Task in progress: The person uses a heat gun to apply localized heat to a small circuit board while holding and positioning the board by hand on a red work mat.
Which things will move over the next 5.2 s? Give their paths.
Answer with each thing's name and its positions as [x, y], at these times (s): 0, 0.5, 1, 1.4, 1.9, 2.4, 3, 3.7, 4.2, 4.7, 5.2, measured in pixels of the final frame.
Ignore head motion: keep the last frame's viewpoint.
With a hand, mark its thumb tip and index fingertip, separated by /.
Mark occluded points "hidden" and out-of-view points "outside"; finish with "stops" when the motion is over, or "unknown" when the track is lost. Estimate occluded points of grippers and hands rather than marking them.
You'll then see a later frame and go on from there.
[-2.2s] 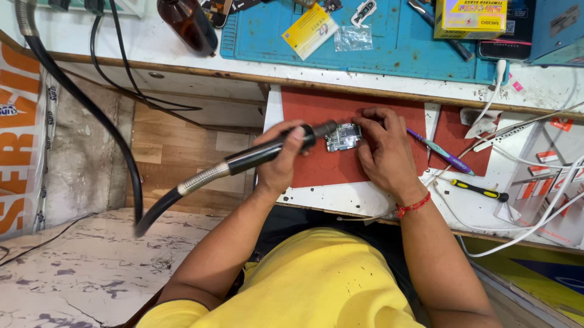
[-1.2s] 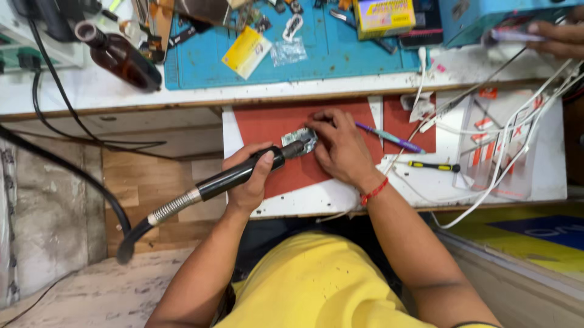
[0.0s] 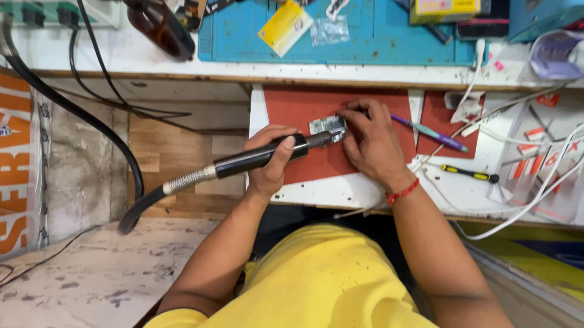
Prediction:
left hand: [293, 137]/[297, 129] [289, 132]/[291, 123] [287, 133]/[293, 127] [291, 132]/[292, 122] [301, 141]/[301, 129] [300, 140]/[299, 127] [285, 132]/[289, 121] [273, 136]/[277, 126] [290, 134]/[289, 123] [296, 140]/[296, 128] [306, 145]/[301, 130]

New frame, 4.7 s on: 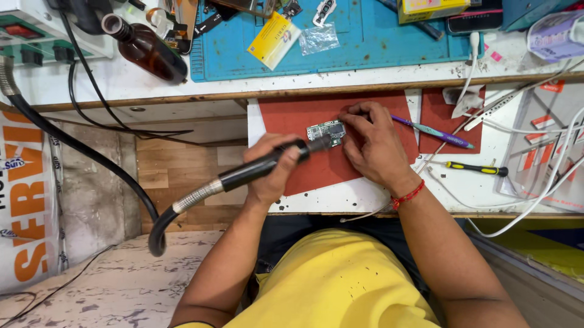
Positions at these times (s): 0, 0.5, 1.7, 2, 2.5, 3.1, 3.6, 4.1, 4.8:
left hand: [296, 150]/[296, 138] [306, 155]/[301, 140] [301, 149]/[298, 136] [285, 139]/[284, 129] [294, 143]/[292, 133] [293, 144]/[292, 133] [284, 139]/[282, 128] [282, 138]/[281, 127] [289, 140]/[284, 129]

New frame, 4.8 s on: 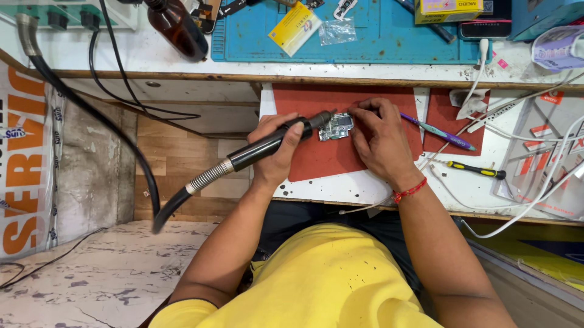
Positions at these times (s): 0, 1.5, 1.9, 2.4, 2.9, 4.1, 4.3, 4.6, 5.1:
left hand: [302, 126]/[296, 116] [308, 137]/[305, 125] [299, 125]/[295, 117] [304, 133]/[302, 123] [315, 144]/[310, 129] [313, 139]/[308, 126] [313, 141]/[310, 128] [309, 136]/[304, 124] [304, 132]/[300, 121]

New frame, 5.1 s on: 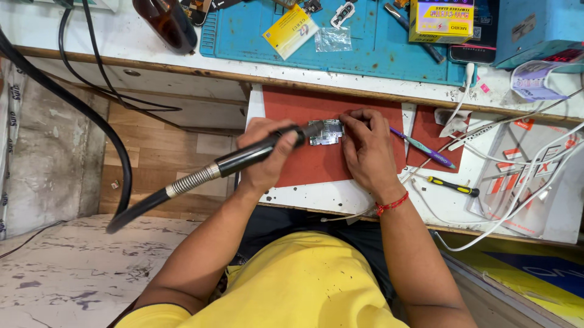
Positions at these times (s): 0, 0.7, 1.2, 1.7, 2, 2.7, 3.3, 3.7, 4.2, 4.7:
left hand: [296, 137]/[292, 124] [297, 139]/[292, 127] [296, 138]/[292, 128] [302, 145]/[297, 131] [298, 146]/[296, 135] [303, 150]/[299, 134] [289, 133]/[285, 121] [291, 133]/[287, 121] [295, 134]/[290, 122] [307, 150]/[301, 132]

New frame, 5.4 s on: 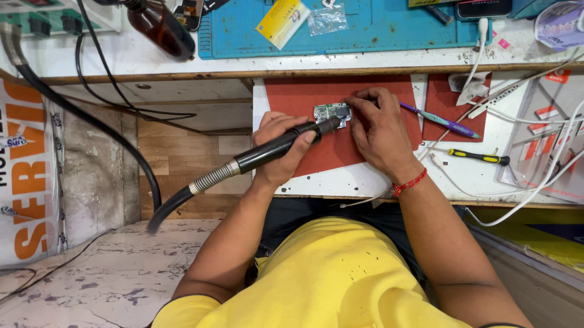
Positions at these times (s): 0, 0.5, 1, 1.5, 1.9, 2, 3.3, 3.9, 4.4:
black heat gun with hose: [275, 149] [274, 164] [260, 142] [260, 143] [269, 147] [265, 143] [263, 139] [275, 149] [271, 145]
left hand: [314, 136]/[307, 120] [309, 147]/[305, 135] [296, 124]/[294, 113] [299, 126]/[295, 115] [308, 135]/[302, 120] [303, 127]/[297, 115] [302, 122]/[298, 112] [312, 135]/[304, 119] [306, 129]/[299, 116]
right hand: [354, 120]/[348, 100] [358, 138]/[354, 119] [358, 118]/[352, 99] stops

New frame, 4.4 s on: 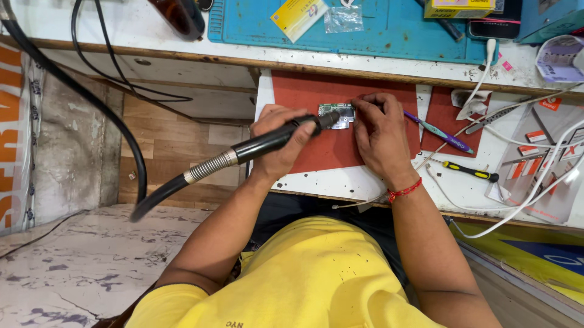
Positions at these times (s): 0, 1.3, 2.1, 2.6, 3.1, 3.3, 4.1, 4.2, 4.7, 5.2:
black heat gun with hose: [275, 139] [273, 141] [269, 138] [277, 157] [282, 148] [279, 138] [272, 140] [275, 142] [273, 138] [281, 136]
left hand: [313, 127]/[305, 113] [312, 130]/[307, 116] [308, 125]/[303, 111] [315, 144]/[307, 128] [317, 136]/[311, 119] [309, 129]/[305, 114] [310, 127]/[309, 117] [311, 127]/[309, 117] [316, 118]/[310, 107] [324, 118]/[316, 109]
right hand: [357, 122]/[355, 103] [358, 122]/[354, 104] [356, 121]/[353, 102] [362, 133]/[358, 112] [353, 127]/[352, 108] [351, 124]/[351, 104] [360, 129]/[359, 113] [360, 129]/[359, 112] [363, 127]/[361, 109] [364, 122]/[361, 103]

